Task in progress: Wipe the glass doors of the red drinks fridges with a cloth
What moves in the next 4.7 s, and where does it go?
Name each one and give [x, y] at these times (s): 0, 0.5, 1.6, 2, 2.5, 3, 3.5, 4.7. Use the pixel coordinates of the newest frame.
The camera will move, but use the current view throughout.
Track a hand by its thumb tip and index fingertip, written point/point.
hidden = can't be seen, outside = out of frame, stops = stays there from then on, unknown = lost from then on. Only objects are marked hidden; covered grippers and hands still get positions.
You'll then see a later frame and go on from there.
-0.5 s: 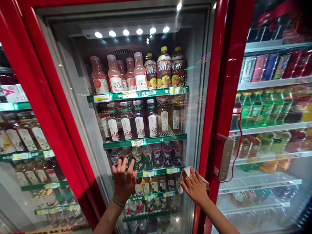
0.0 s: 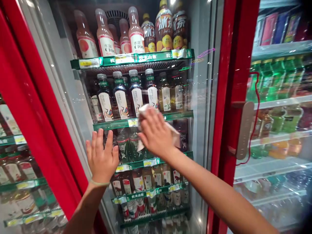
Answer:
white cleaning cloth: [157, 127] [204, 138] [206, 149] [158, 161] [152, 147] [118, 161] [98, 183] [138, 188]
left hand: [115, 146]/[111, 132] [117, 152]/[113, 139] [119, 162]/[112, 144] [117, 161]/[112, 144] [112, 159]/[101, 145] [92, 194]/[94, 182] [55, 215]/[57, 208] [99, 208]/[101, 194]
right hand: [142, 133]/[141, 116] [186, 139]/[193, 123] [194, 149]/[194, 133] [149, 164]/[144, 149] [137, 152]/[134, 133] [100, 169]/[90, 153] [83, 192]/[68, 182] [121, 189]/[119, 173]

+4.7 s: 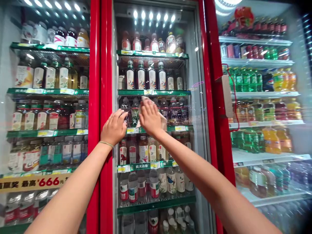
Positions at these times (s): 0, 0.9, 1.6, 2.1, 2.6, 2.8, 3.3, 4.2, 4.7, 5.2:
white cleaning cloth: [153, 117] [173, 110] [190, 104] [182, 111] [182, 110] [199, 115] [193, 111] [169, 120] [162, 109] [160, 100]
left hand: [124, 123]/[127, 112] [133, 125]/[135, 114] [147, 113]/[145, 104] [155, 113]/[155, 102] [154, 114]/[154, 103] [154, 114]/[154, 103] [154, 114]/[155, 103] [162, 122]/[160, 113] [159, 107]/[158, 107] [167, 109]/[163, 103]
right hand: [141, 115]/[142, 102] [163, 110]/[161, 98] [180, 107]/[180, 96] [175, 113]/[172, 102] [175, 113]/[171, 103] [188, 111]/[190, 99] [181, 110]/[182, 98] [174, 111]/[170, 100] [188, 105]/[189, 93] [189, 105]/[189, 94]

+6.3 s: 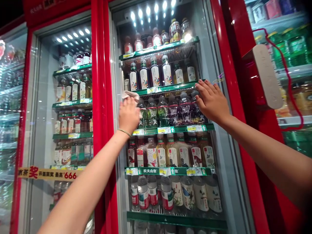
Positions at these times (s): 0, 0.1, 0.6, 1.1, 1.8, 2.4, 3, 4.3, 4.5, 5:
white cleaning cloth: [131, 99] [155, 105] [119, 113] [119, 112] [121, 109] [176, 113] [148, 116] [149, 115] [148, 116] [148, 117]
left hand: [141, 108]/[136, 98] [162, 116]/[157, 104] [132, 121]/[122, 110] [130, 119]/[121, 108] [131, 114]/[122, 104] [180, 128]/[177, 114] [148, 121]/[152, 115] [147, 119]/[151, 117] stops

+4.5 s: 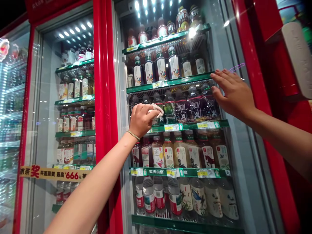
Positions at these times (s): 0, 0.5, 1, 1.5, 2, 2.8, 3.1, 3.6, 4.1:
white cleaning cloth: [156, 110] [155, 111] [156, 112] [156, 112] [157, 112] [151, 108] [150, 108] [150, 107] [154, 115]

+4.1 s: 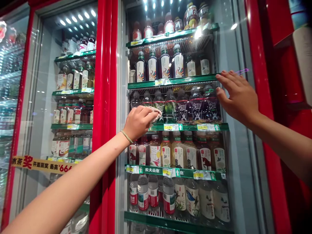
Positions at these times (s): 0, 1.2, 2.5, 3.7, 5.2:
white cleaning cloth: [155, 113] [176, 111] [220, 171] [222, 166] [223, 142]
left hand: [150, 115]/[154, 112] [177, 128]/[178, 111] [155, 196]/[160, 180] [175, 155]/[175, 137] unknown
right hand: [216, 89]/[216, 75] [218, 89]/[216, 75] [225, 190]/[214, 173] [207, 176]/[207, 155] [212, 160]/[208, 140]

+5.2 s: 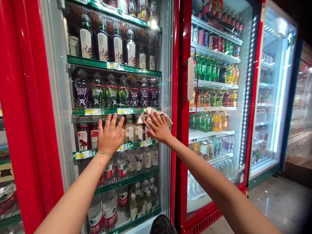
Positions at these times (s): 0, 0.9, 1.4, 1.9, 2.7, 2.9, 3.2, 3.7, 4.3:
white cleaning cloth: [154, 118] [149, 125] [149, 125] [154, 124] [150, 134] [152, 110] [145, 139] [133, 139] [135, 131]
right hand: [148, 130]/[147, 118] [143, 136]/[141, 123] [142, 138]/[139, 125] [148, 137]/[146, 124] [146, 143]/[142, 133] [145, 122]/[143, 110] [143, 147]/[136, 139] [130, 151]/[121, 144] [128, 144]/[121, 133]

